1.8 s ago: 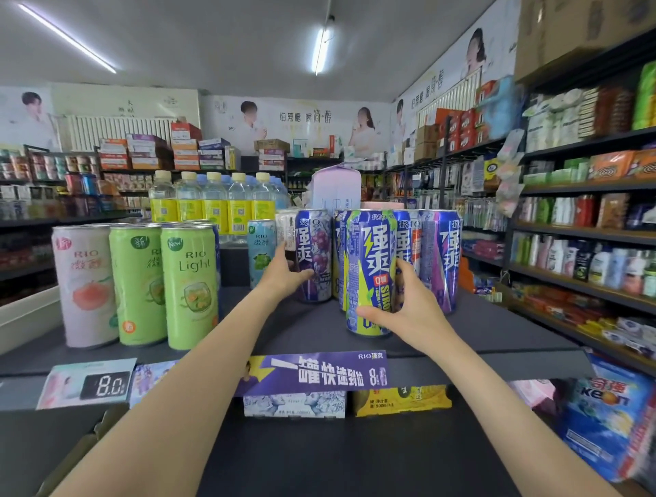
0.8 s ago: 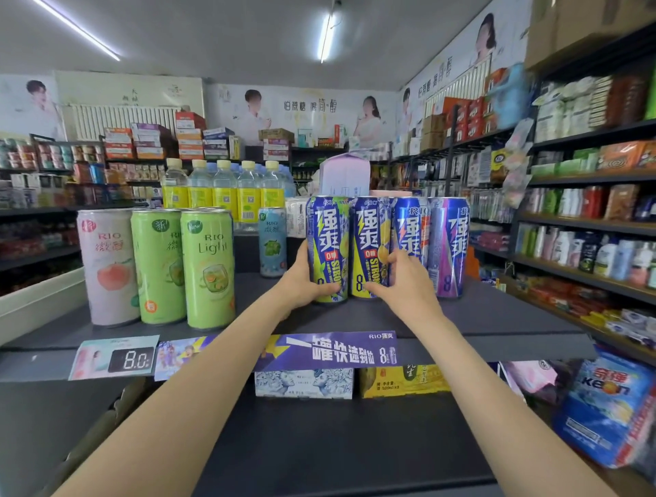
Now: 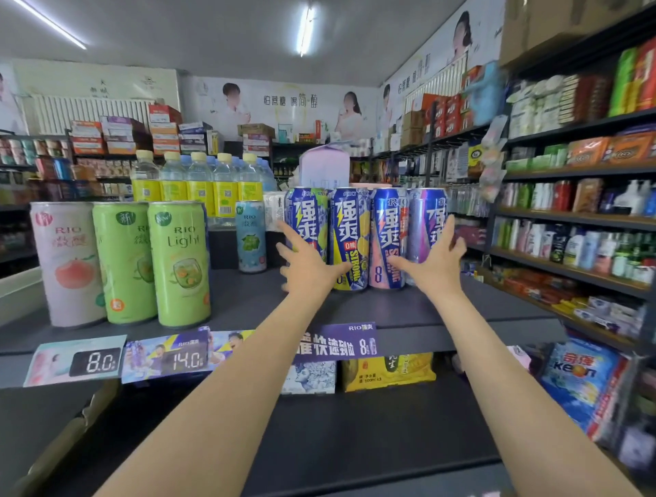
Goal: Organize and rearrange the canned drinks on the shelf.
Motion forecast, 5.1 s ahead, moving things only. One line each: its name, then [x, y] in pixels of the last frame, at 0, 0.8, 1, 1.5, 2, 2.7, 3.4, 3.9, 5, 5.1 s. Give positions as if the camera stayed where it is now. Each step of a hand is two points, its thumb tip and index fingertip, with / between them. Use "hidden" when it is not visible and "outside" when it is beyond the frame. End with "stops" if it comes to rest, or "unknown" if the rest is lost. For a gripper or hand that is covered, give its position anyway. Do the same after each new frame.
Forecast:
green RIO Light can: [179, 264] [179, 264] [179, 264] [179, 264] [184, 257] [239, 252] [224, 240] [200, 232] stops
pale pink peach RIO can: [70, 264] [70, 264] [70, 264] [70, 264] [70, 264] [70, 264] [70, 264] [70, 264] [60, 249] [77, 263]
blue RIO Light can: hidden hidden [204, 255] [204, 255] [204, 255] [204, 255] [204, 255] [247, 249] [232, 244] [232, 244]
left hand: [350, 261]/[279, 220] [353, 262]/[281, 223] [354, 262]/[281, 223] [344, 264]/[284, 222] [206, 253]/[197, 213] [148, 246]/[138, 208] [144, 241]/[137, 206] [142, 240]/[138, 208] [117, 228]/[130, 199] [107, 230]/[117, 196]
right hand: [389, 258]/[449, 215] [387, 259]/[443, 222] [421, 259]/[454, 236] [415, 263]/[448, 240] [289, 251]/[310, 205] [213, 263]/[244, 199] [211, 209]/[234, 184] [221, 253]/[256, 205] [119, 261]/[162, 190] [110, 264]/[158, 193]

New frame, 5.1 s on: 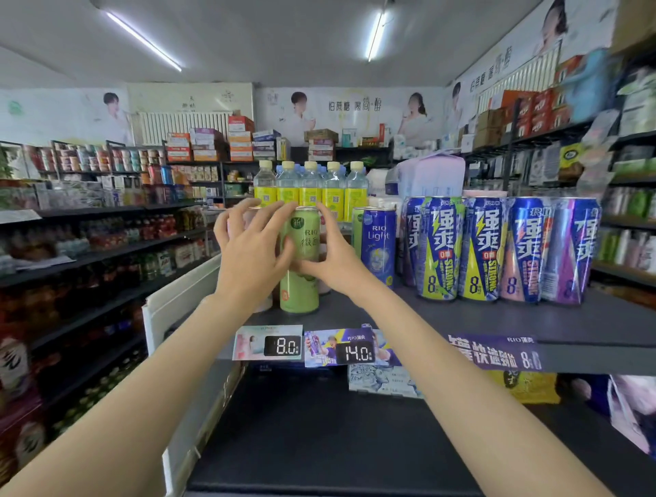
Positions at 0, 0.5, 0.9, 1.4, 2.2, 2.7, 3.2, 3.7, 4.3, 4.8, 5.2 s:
green RIO can: [299, 260] [395, 258] [398, 257] [398, 257] [398, 257] [395, 259] stops
pale pink peach RIO can: [251, 260] [258, 261] [257, 260] [266, 261] [267, 259] [313, 261] [334, 252] [336, 250] [342, 247] stops
left hand: [286, 234]/[290, 204] [281, 249]/[252, 192] [282, 251]/[250, 195] [285, 252]/[255, 196] [285, 254]/[249, 197] [329, 283]/[299, 240] [351, 272]/[322, 250] [355, 272]/[319, 234] [356, 280]/[333, 246] [345, 278]/[322, 246] [333, 270]/[318, 227]
right hand: [284, 263]/[315, 202] [372, 257]/[401, 208] [304, 256]/[329, 196] [314, 263]/[349, 229] [322, 268]/[345, 247] [353, 236]/[364, 206] [369, 262]/[416, 205] [376, 264]/[406, 223] [376, 266]/[404, 225] [376, 266]/[402, 230] [377, 267]/[401, 231]

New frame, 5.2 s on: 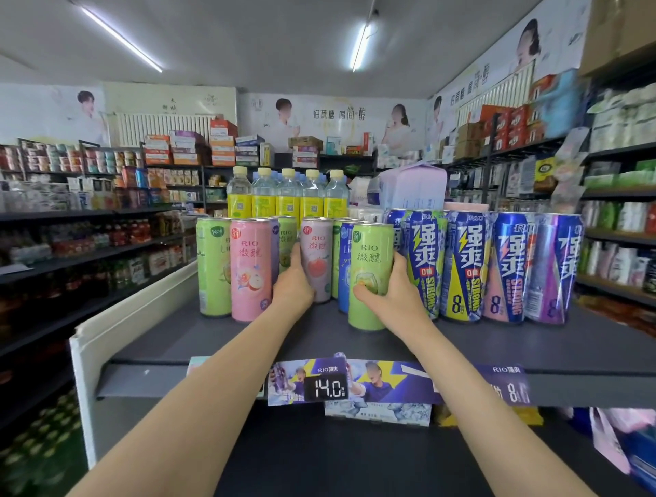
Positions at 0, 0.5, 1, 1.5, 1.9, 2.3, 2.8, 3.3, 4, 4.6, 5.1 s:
green RIO can: [370, 277] [365, 276] [315, 268] [314, 267] [314, 267] stops
pale pink peach RIO can: [317, 260] [285, 265] stops
bright pink lychee RIO can: [251, 271] [251, 271] [250, 270] [249, 272] [251, 270] [250, 270] [248, 271] [344, 278] [359, 275] stops
lavender RIO Light can: [275, 251] [275, 251] [275, 251] [275, 251] [275, 251] [275, 251] [275, 251] [275, 251] [257, 261] [261, 263] [276, 262]
left hand: [308, 286]/[293, 239] [280, 278]/[284, 252] [262, 279]/[207, 218] [259, 279]/[199, 222] [261, 278]/[200, 222] [261, 279]/[200, 222] [231, 282]/[190, 245] [231, 284]/[196, 246] [226, 281]/[194, 242] stops
right hand: [354, 285]/[380, 246] [344, 286]/[377, 265] [295, 278]/[318, 208] [314, 295]/[323, 212] [314, 270]/[322, 208] [319, 264]/[322, 211] [240, 262]/[247, 212] [323, 261]/[334, 219] [258, 242]/[263, 212] [268, 232]/[271, 220] [286, 248]/[272, 220]

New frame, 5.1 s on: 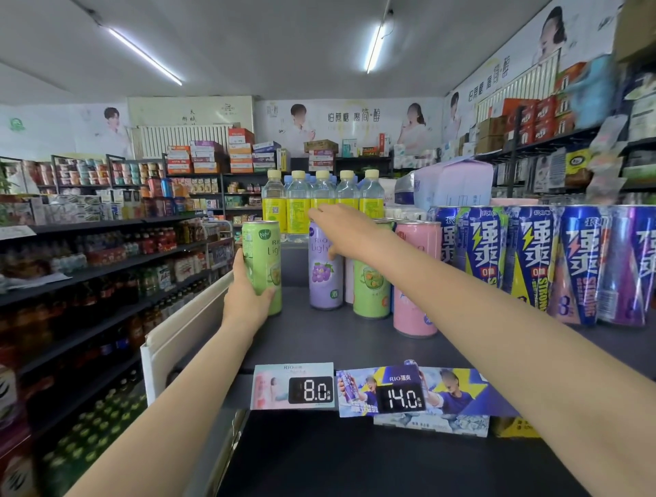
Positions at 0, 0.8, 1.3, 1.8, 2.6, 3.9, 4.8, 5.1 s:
bright pink lychee RIO can: [416, 280] [416, 280] [414, 278] [412, 277] [426, 279] [404, 278] [394, 285] [366, 283]
green RIO Light can: [262, 268] [296, 270] [318, 269] [325, 266] stops
lavender RIO Light can: [326, 265] [339, 261] [339, 261] hidden hidden hidden hidden hidden
left hand: [273, 286]/[240, 246] [305, 292]/[278, 246] [330, 290]/[300, 244] [337, 292]/[305, 235] [342, 292]/[308, 234] [381, 287]/[344, 225] [336, 237]/[315, 195] [324, 229]/[321, 199]
right hand: [332, 250]/[317, 223] [343, 246]/[332, 203] [403, 278]/[408, 218] [399, 273]/[409, 215] [415, 279]/[420, 223] [388, 285]/[417, 236] [378, 289]/[404, 212] [347, 285]/[366, 217]

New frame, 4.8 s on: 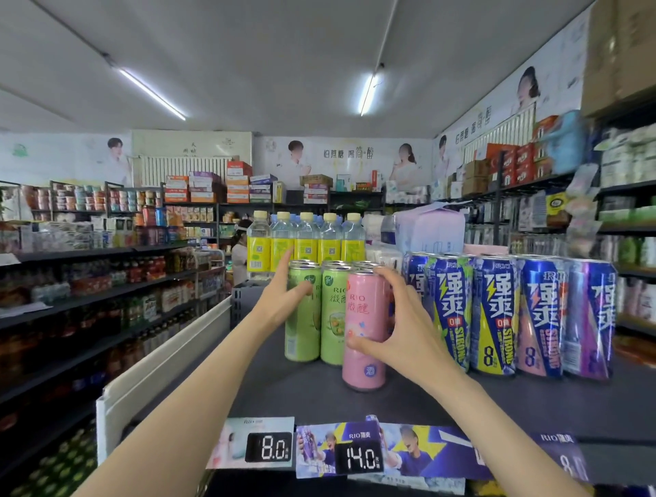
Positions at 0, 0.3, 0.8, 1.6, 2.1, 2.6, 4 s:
bright pink lychee RIO can: [366, 331] [339, 329] [341, 335] [341, 335] [340, 327] [341, 322] [264, 312]
left hand: [311, 283]/[293, 241] [300, 275]/[299, 245] [295, 232]/[298, 240] [311, 253]/[314, 260] [299, 315]/[290, 274] [360, 344]/[336, 308] [279, 349]/[262, 317]
right hand: [346, 339]/[372, 264] [315, 335]/[336, 267] [307, 257]/[300, 248] [317, 263]/[311, 258] [344, 321]/[321, 266] [374, 332]/[359, 266] [290, 275]/[301, 266]

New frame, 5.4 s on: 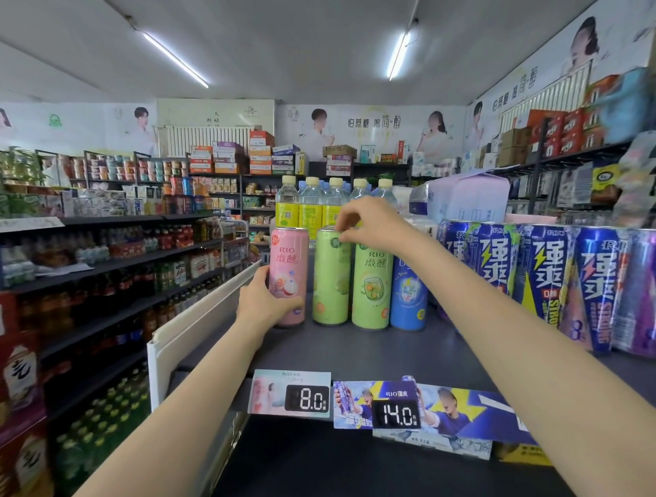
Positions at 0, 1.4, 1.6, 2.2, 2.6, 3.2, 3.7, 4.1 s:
blue RIO Light can: [409, 285] [409, 285] [409, 285] [412, 281] [413, 281] [426, 284] [425, 284] [421, 281]
left hand: [300, 304]/[280, 270] [310, 305]/[284, 260] [311, 306]/[281, 260] [327, 299]/[277, 234] [386, 316]/[381, 236] stops
right hand: [336, 237]/[334, 233] [331, 255]/[333, 228] [342, 242]/[343, 224] [399, 243]/[414, 235] [400, 242]/[412, 239] [416, 234]/[410, 236] [420, 250]/[404, 222] [407, 246]/[406, 230]

